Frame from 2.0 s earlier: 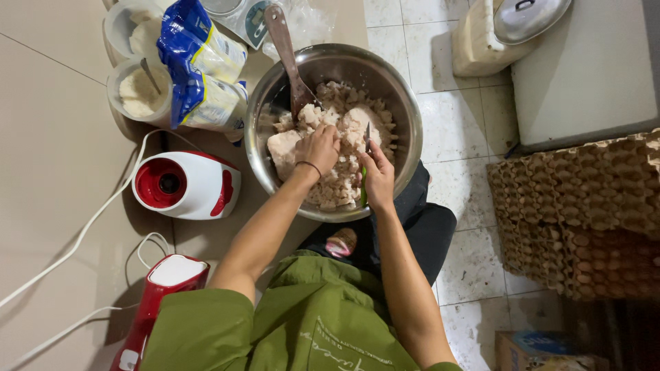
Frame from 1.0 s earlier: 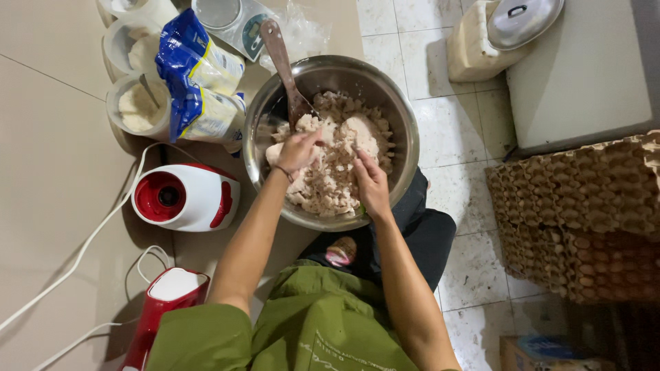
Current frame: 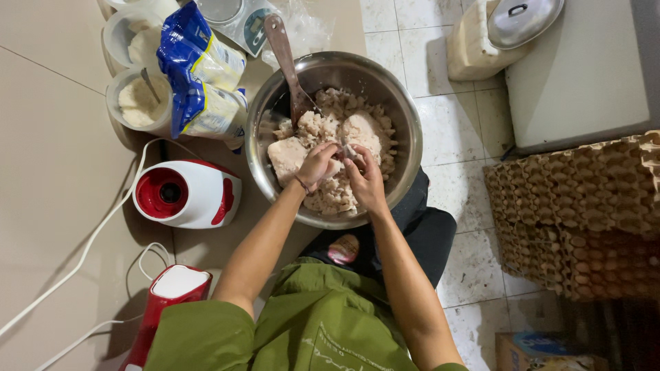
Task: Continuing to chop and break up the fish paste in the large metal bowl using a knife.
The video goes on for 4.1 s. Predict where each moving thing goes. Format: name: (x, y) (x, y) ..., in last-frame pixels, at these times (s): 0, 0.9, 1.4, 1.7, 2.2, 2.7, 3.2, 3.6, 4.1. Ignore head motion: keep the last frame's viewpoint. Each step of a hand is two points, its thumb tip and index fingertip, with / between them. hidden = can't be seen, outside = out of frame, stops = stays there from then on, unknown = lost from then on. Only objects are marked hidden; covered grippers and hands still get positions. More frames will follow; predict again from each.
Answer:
hand-sized chunk of fish paste: (334, 162) (333, 158) (333, 157) (330, 159) (327, 151) (333, 146) (341, 153) (338, 152) (343, 152)
left hand: (339, 149)/(344, 150) (335, 145)/(340, 146) (337, 144)/(337, 152) (332, 140)/(336, 154) (328, 140)/(327, 142) (342, 142)/(340, 139) (338, 152)/(339, 148) (341, 146)/(342, 146) (340, 141)/(341, 150)

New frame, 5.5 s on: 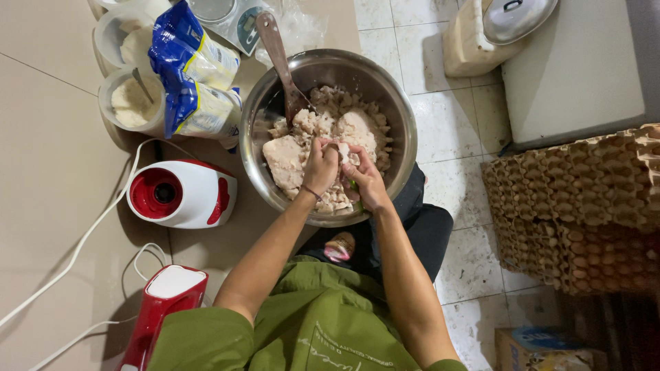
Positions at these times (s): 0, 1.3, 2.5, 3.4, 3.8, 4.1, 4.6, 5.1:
small knife with green handle: (348, 169) (341, 156) (344, 154) (344, 153) (343, 158) (351, 161) (349, 168) (352, 163)
hand-sized chunk of fish paste: (340, 153) hidden hidden hidden hidden (328, 144) (346, 148) (343, 148)
left hand: (337, 140)/(334, 143) (344, 155)/(334, 161) (342, 150)/(335, 159) (350, 154)/(341, 162) (337, 133)/(334, 142) (332, 129)/(327, 134) (345, 129)/(341, 138) (344, 133)/(344, 140)
right hand: (344, 164)/(344, 147) (339, 168)/(347, 133) (341, 170)/(356, 134) (339, 171)/(354, 133) (334, 169)/(346, 138) (354, 156)/(357, 136) (348, 166)/(353, 144) (354, 162)/(353, 148)

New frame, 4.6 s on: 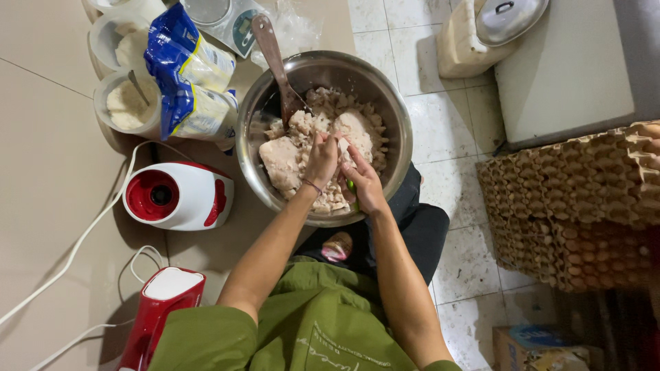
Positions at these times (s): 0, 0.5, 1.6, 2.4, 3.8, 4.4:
left hand: (341, 129)/(337, 138) (339, 133)/(340, 140) (333, 139)/(332, 141) (337, 138)/(337, 141) (336, 137)/(336, 138) (324, 137)/(327, 139)
right hand: (344, 165)/(348, 144) (350, 161)/(349, 148) (342, 165)/(344, 139) (355, 156)/(360, 151) (349, 162)/(349, 142) (349, 160)/(352, 141)

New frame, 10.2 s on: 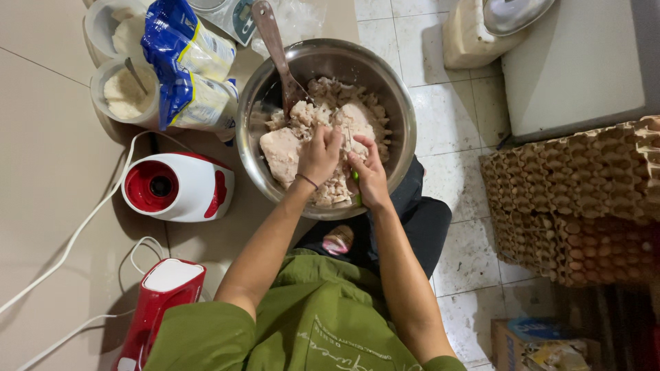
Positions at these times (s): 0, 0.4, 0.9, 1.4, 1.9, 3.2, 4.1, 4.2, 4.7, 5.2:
left hand: (343, 129)/(337, 142) (335, 114)/(339, 135) (338, 119)/(344, 148) (335, 124)/(342, 144) (334, 120)/(342, 151) (334, 129)/(339, 155) (344, 133)/(346, 151) (341, 130)/(343, 149) (335, 134)/(340, 147) (341, 131)/(345, 155)
right hand: (351, 153)/(356, 139) (350, 156)/(354, 132) (341, 162)/(348, 137) (346, 157)/(347, 140) (339, 163)/(343, 134) (345, 160)/(352, 132) (341, 159)/(348, 130) (342, 158)/(349, 131) (343, 156)/(344, 137) (343, 157)/(345, 137)

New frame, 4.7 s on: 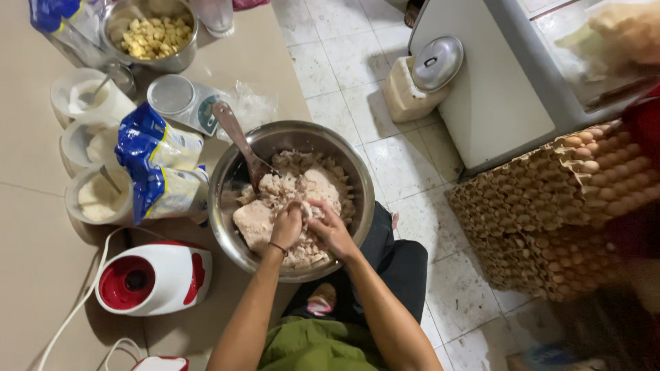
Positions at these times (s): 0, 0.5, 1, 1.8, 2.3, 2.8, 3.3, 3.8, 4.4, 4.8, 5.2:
small knife with green handle: (310, 221) (309, 215) (311, 208) (308, 217) (315, 213) (314, 220) (310, 214) (312, 207) (313, 216) (314, 219) (309, 217)
hand-sized chunk of fish paste: (304, 210) (305, 206) (303, 210) (295, 212) (265, 191) (301, 208) (301, 199) (301, 195) (292, 198) (299, 204) (305, 205)
left hand: (299, 201)/(306, 211) (302, 198)/(311, 218) (305, 197)/(310, 213) (310, 213)/(304, 219) (280, 192)/(267, 190) (300, 201)/(299, 197) (298, 183)/(304, 194) (297, 181)/(305, 198) (283, 184)/(297, 195) (297, 186)/(295, 197) (298, 194)/(304, 208)
right hand: (309, 219)/(307, 201) (309, 220)/(308, 202) (313, 213)/(315, 196) (306, 233)/(314, 189) (307, 221)/(309, 195) (311, 216)/(309, 196) (307, 220)/(308, 192) (313, 210)/(310, 193) (313, 210)/(308, 197) (312, 216)/(312, 193) (307, 218)/(305, 201)

